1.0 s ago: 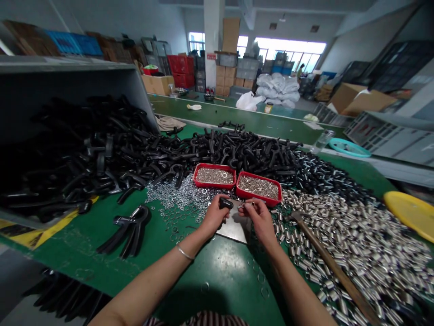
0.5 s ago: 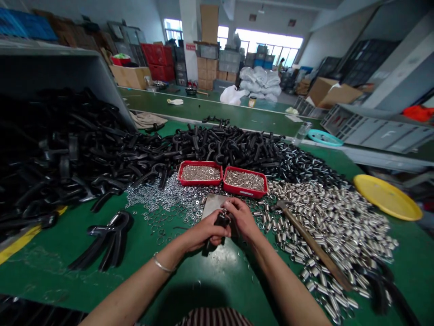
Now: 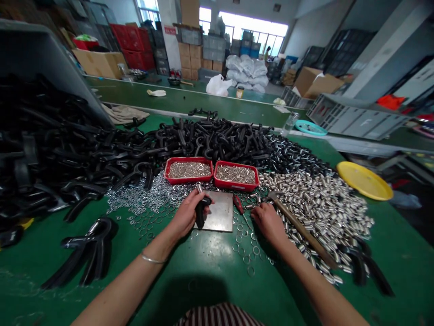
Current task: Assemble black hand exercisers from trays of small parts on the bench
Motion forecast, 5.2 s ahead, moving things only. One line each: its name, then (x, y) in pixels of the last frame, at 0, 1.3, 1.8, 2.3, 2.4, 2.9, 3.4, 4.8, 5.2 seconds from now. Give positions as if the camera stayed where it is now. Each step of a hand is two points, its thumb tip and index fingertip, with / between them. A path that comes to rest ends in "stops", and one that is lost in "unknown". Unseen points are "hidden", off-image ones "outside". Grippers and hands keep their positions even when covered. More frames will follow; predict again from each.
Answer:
black hand exerciser handle with spring: (201, 210) (210, 208) (214, 202) (218, 207) (219, 207) (214, 203) (211, 204) (215, 210) (218, 211)
left hand: (205, 193)/(206, 196) (214, 191)/(215, 196) unknown
right hand: (255, 214)/(256, 216) (259, 205)/(258, 208) (225, 203)/(224, 197) (223, 212)/(223, 207) (221, 207)/(227, 204) (219, 202)/(221, 204) (270, 174)/(271, 172) (226, 212)/(229, 208) (226, 207)/(225, 223)

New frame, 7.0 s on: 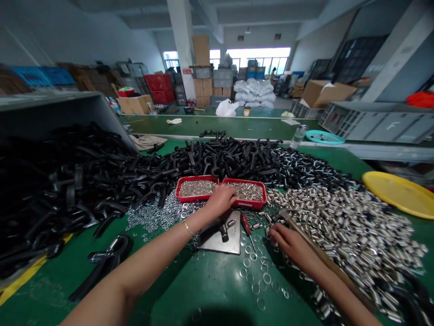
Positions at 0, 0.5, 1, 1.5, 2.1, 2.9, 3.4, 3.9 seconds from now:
black hand exerciser handle with spring: (218, 232) (218, 232) (218, 232) (222, 232) (222, 232) (225, 234) (225, 246) (229, 249)
wooden-handled hammer: (319, 254) (315, 249) (288, 251) (272, 248) (264, 236) (255, 244) stops
left hand: (236, 199)/(235, 200) (234, 187)/(232, 187) (217, 218)/(217, 219) (225, 220)/(222, 222) (228, 246)/(225, 210) (216, 217)/(218, 202) (194, 167)/(198, 169) (208, 209)/(213, 214)
right hand: (271, 231)/(270, 239) (302, 238)/(302, 238) (277, 248)/(276, 245) (259, 244)/(262, 242) (256, 240)/(250, 224) (234, 223)/(230, 226) (230, 222)/(228, 233) (230, 223)/(234, 224)

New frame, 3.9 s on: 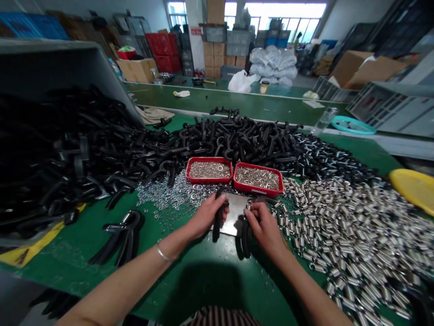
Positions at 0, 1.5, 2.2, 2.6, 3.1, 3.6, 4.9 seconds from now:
black hand exerciser handle with spring: (243, 235) (221, 232) (229, 224) (229, 224) (229, 224) (229, 224) (234, 222)
black hooked exerciser handle: (218, 216) (205, 226) (221, 213) (221, 213) (221, 213) (221, 213) (230, 207)
wooden-handled hammer: (279, 237) (279, 237) (279, 237) (279, 237) (279, 237) (279, 237) (286, 230)
left hand: (224, 194)/(227, 199) (221, 212)/(219, 213) (247, 175)/(246, 175) (244, 172)/(245, 174) (245, 172)/(244, 172) (215, 196)/(217, 194) (235, 230)/(236, 213)
right hand: (246, 211)/(250, 212) (248, 218)/(246, 214) (253, 176)/(254, 177) (251, 175)/(250, 177) (261, 168)/(259, 168) (248, 205)/(248, 207) (269, 219)/(273, 215)

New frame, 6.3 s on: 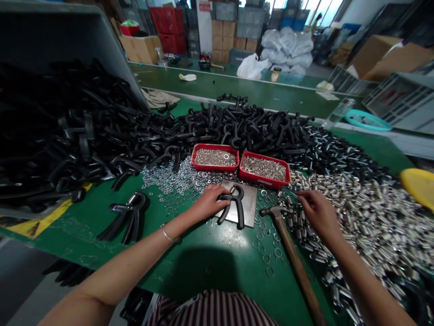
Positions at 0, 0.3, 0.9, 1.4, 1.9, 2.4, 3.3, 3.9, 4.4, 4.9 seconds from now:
wooden-handled hammer: (294, 260) (294, 260) (294, 260) (294, 260) (294, 260) (294, 260) (295, 254) (295, 256) (287, 224) (281, 212)
left hand: (230, 201)/(231, 195) (207, 157)/(207, 158) (206, 154)/(209, 155) (224, 190)/(227, 190) (222, 184)/(225, 186) (233, 183)/(232, 184) (233, 183)/(233, 186) (232, 186)/(231, 189) (234, 208)/(236, 202) (216, 176)/(217, 175)
right hand: (300, 197)/(297, 196) (232, 163)/(233, 165) (231, 152)/(230, 153) (248, 201)/(250, 201) (233, 196)/(233, 198) (234, 197)/(235, 199) (284, 249)/(286, 234) (283, 246)/(284, 234) (272, 218)/(275, 222) (263, 205)/(266, 212)

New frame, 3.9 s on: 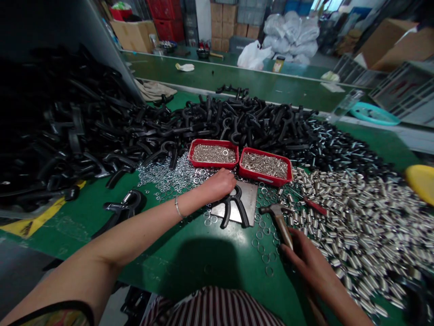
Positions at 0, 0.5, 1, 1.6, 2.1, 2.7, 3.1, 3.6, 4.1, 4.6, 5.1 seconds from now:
black hooked exerciser handle: (240, 205) (240, 205) (241, 204) (241, 204) (241, 204) (241, 206) (239, 209) (239, 211) (243, 201) (245, 200) (249, 202)
wooden-handled hammer: (294, 255) (287, 224) (281, 211) (295, 240) stops
red-handled screwdriver: (309, 202) (309, 202) (309, 202) (310, 204) (332, 201) (246, 181) (243, 180) (238, 181) (247, 177) (282, 182) (304, 199)
left hand: (231, 184)/(230, 187) (233, 207)/(235, 200) (214, 173)/(216, 173) (204, 148)/(205, 148) (202, 148)/(203, 147) (223, 205)/(223, 206) (225, 201)/(223, 201) (224, 203)/(223, 201) (218, 199)/(217, 199) (221, 190)/(217, 193) (223, 196)/(222, 193)
right hand: (283, 246)/(284, 233) (273, 218)/(276, 223) (263, 205)/(266, 212) (306, 214)/(306, 209) (326, 198)/(330, 196) (245, 179)/(248, 179) (241, 181)/(242, 182) (233, 186)/(238, 185) (248, 177)/(248, 179) (278, 180)/(273, 180) (306, 203)/(307, 194)

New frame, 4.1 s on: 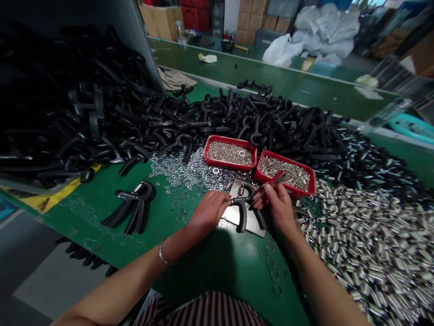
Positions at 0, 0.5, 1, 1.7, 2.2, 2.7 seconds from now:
wooden-handled hammer: (308, 260) (308, 260) (308, 260) (304, 261) (325, 272) (303, 239)
red-handled screwdriver: (269, 186) (312, 198) (332, 220) (324, 210) (324, 210) hidden
left hand: (231, 203)/(230, 203) (236, 195)/(230, 196) (239, 203)/(237, 199) (247, 199)/(244, 199) (240, 207)/(247, 197) (236, 209)/(236, 203)
right hand: (269, 185)/(267, 187) (305, 194)/(297, 193) (333, 224)/(334, 214) (307, 260)/(304, 242) (319, 257)/(309, 259) (292, 227)/(290, 235)

